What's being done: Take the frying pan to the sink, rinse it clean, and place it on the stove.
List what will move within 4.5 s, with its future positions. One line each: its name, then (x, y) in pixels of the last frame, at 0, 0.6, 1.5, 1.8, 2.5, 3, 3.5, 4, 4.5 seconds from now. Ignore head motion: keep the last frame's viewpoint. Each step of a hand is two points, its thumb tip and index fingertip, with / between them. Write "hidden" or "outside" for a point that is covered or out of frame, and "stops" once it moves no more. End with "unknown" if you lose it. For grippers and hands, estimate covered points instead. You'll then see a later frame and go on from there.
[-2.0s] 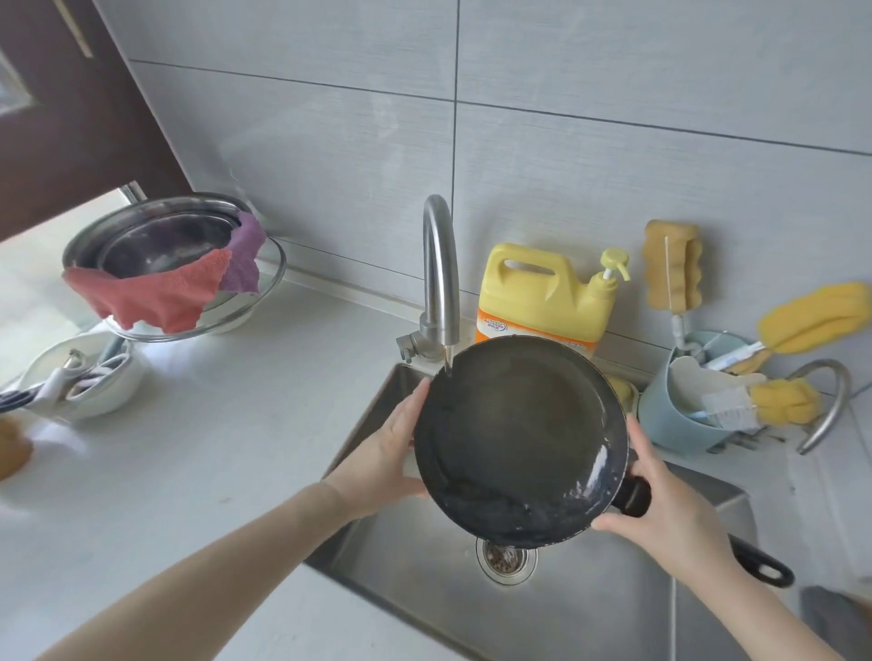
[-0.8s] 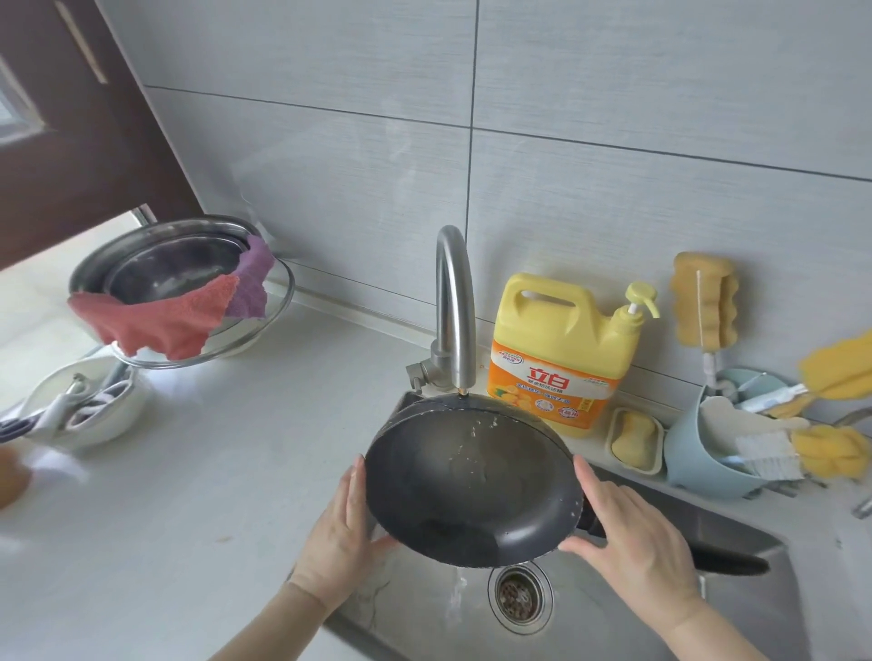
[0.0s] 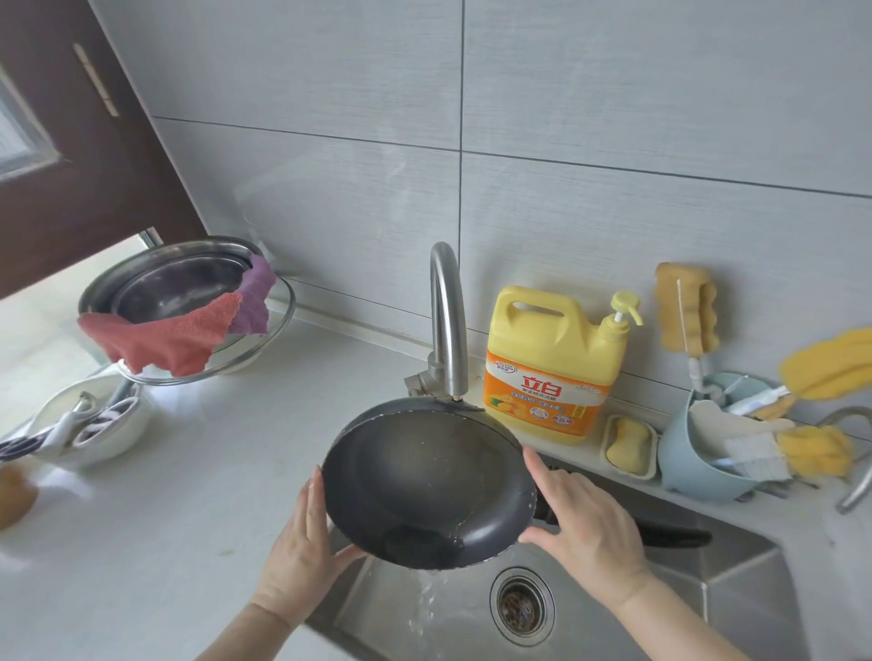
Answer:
black frying pan: (429, 484) (531, 500) (444, 485) (430, 483) (478, 490) (445, 483) (582, 510) (517, 501) (420, 488)
left hand: (373, 528)/(321, 464) (459, 540)/(406, 448) (386, 531)/(333, 453) (373, 535)/(324, 463) (419, 536)/(366, 456) (392, 532)/(335, 452) (496, 549)/(452, 456) (447, 541)/(394, 453) (367, 534)/(320, 455)
right hand: (531, 565)/(552, 419) (639, 629)/(655, 457) (545, 570)/(565, 424) (535, 557)/(553, 416) (577, 589)/(590, 434) (550, 567)/(564, 421) (663, 617)/(697, 460) (618, 624)/(629, 450) (528, 566)/(546, 419)

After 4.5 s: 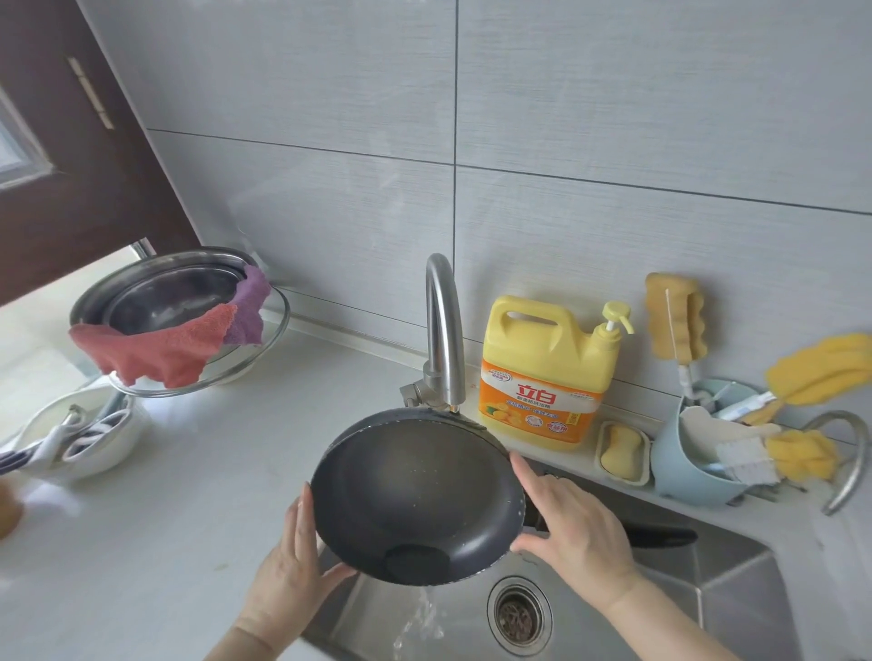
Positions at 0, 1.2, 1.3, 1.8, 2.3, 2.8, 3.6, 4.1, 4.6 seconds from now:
black frying pan: (418, 497) (434, 500) (458, 502) (584, 477) (632, 414) (545, 536) (516, 484) (572, 476) (613, 454)
left hand: (365, 545)/(317, 466) (378, 547)/(329, 464) (399, 544)/(349, 462) (488, 508)/(439, 430) (493, 472)/(443, 379) (456, 600)/(466, 463) (445, 545)/(403, 428) (488, 522)/(429, 431) (498, 489)/(457, 415)
right hand: (526, 574)/(542, 427) (539, 578)/(562, 434) (559, 584)/(585, 439) (684, 570)/(749, 446) (746, 515)/(869, 386) (655, 611)/(631, 452) (598, 552)/(628, 426) (674, 558)/(723, 438) (731, 540)/(822, 455)

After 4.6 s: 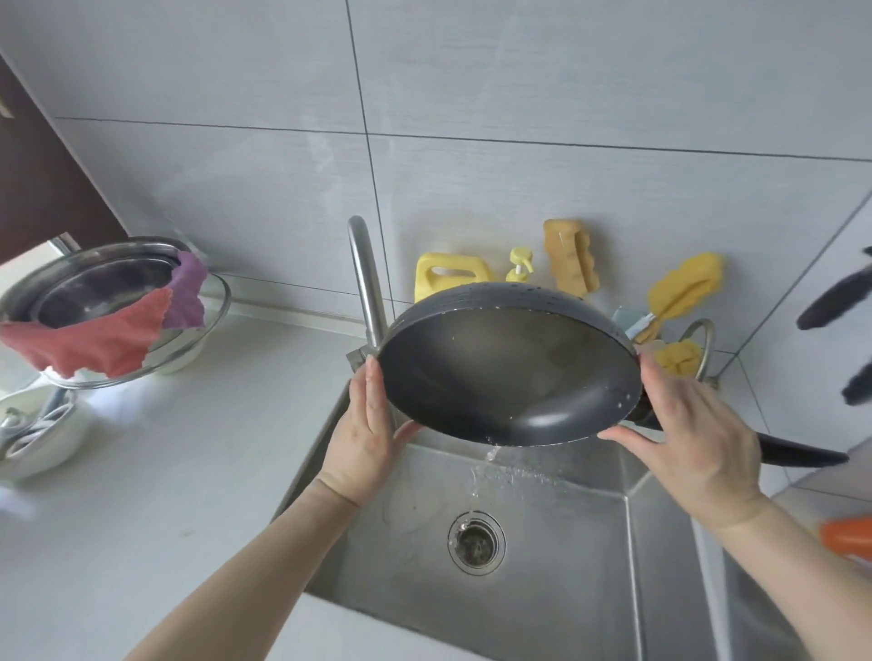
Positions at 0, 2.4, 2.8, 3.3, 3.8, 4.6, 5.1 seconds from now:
black frying pan: (510, 365) (502, 524) (502, 518) (499, 518) (466, 515) (553, 383) (623, 243)
left hand: (426, 415)/(379, 352) (399, 369)/(390, 362) (448, 511)/(450, 447) (438, 524)/(463, 454) (405, 550)/(426, 453) (473, 465)/(416, 310) (428, 340)/(361, 216)
right hand: (602, 419)/(651, 336) (527, 558)/(567, 530) (527, 569)/(572, 515) (524, 568)/(575, 511) (525, 573)/(538, 481) (652, 463)/(712, 301) (780, 340)/outside

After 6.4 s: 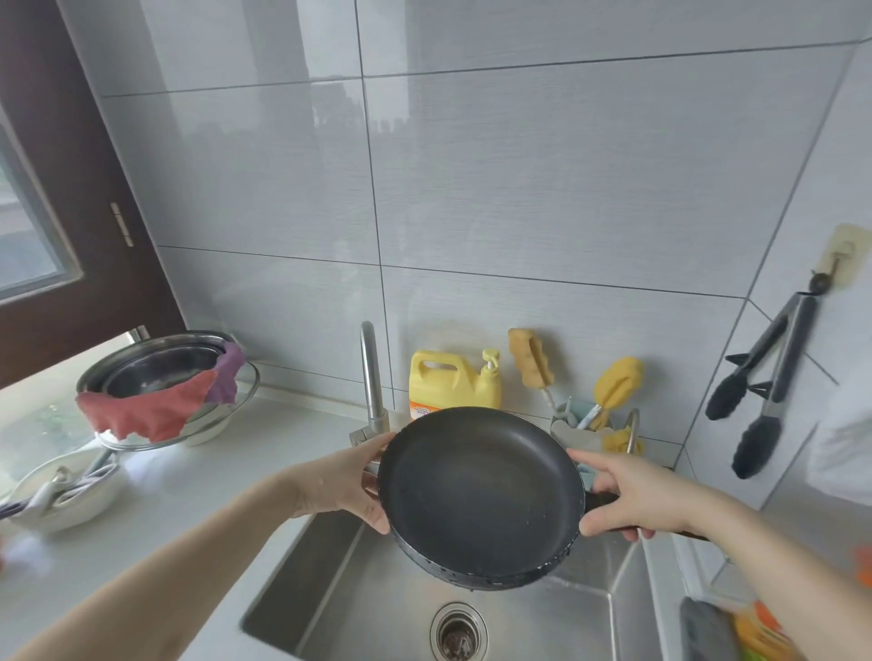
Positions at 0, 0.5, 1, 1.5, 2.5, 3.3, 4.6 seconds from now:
black frying pan: (481, 496) (486, 526) (540, 582) outside hidden hidden hidden
left hand: (395, 535)/(420, 440) (394, 546)/(433, 455) (416, 584)/(476, 483) (553, 609)/(629, 520) unknown
right hand: (581, 532)/(556, 445) (596, 584)/(574, 484) outside/(649, 539) outside unknown

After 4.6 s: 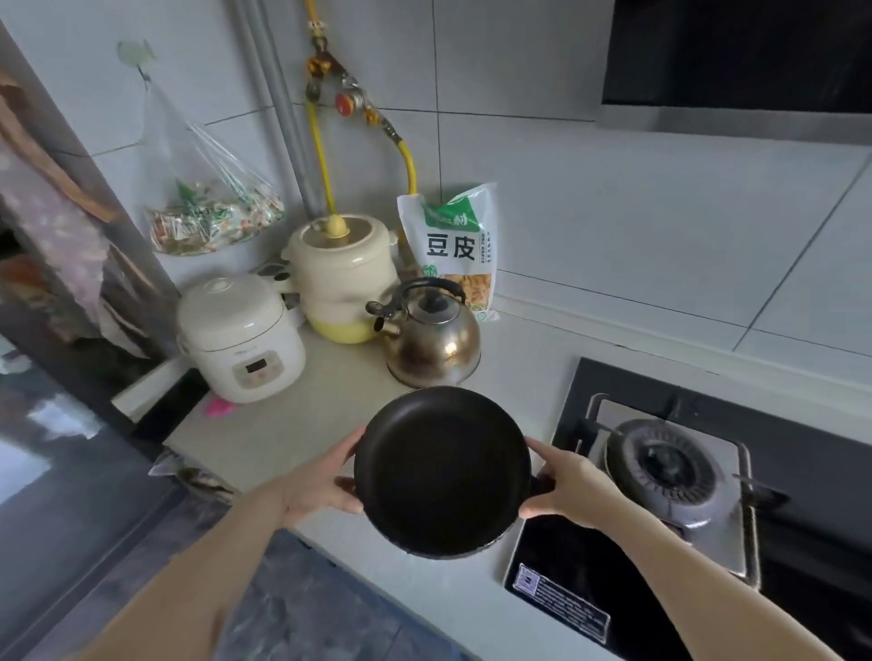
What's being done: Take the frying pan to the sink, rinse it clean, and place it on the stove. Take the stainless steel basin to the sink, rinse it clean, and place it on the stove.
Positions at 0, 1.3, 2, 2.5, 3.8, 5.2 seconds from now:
black frying pan: (443, 472) (437, 452) (437, 452) hidden hidden hidden
left hand: (365, 516)/(387, 426) (354, 433)/(322, 406) (753, 359)/(646, 290) unknown
right hand: (517, 512)/(512, 432) (554, 445)/(602, 416) unknown

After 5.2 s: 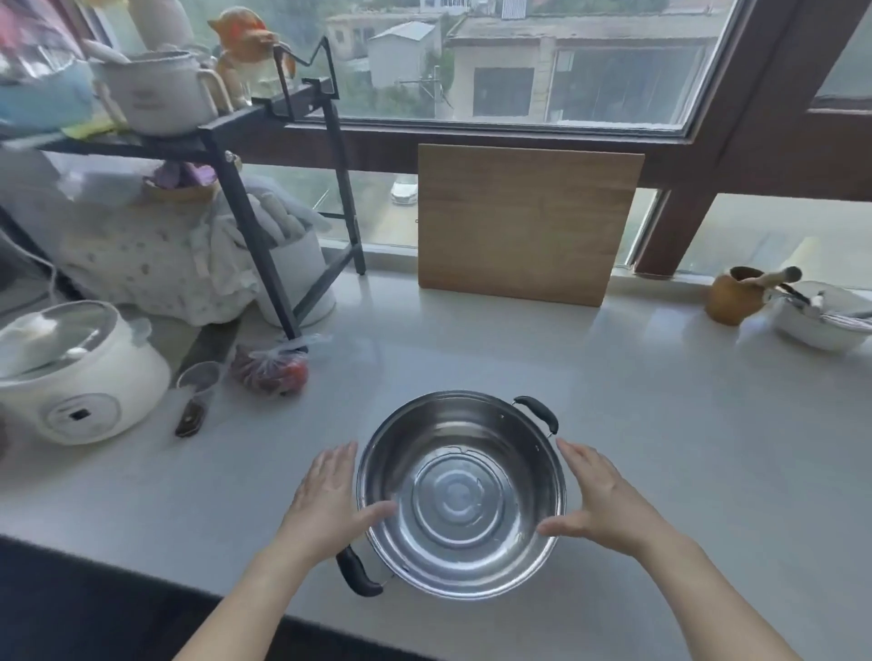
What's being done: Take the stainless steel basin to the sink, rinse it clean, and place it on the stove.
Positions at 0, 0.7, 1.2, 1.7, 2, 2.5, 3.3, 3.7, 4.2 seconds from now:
stainless steel basin with black handles: (461, 493) (461, 493) (574, 423) outside outside outside outside outside outside
left hand: (392, 498)/(349, 434) (385, 574)/(382, 452) (481, 457)/(514, 368) outside outside outside outside outside outside
right hand: (534, 528)/(558, 432) (545, 565)/(542, 444) (643, 514)/(681, 406) outside outside outside outside outside outside

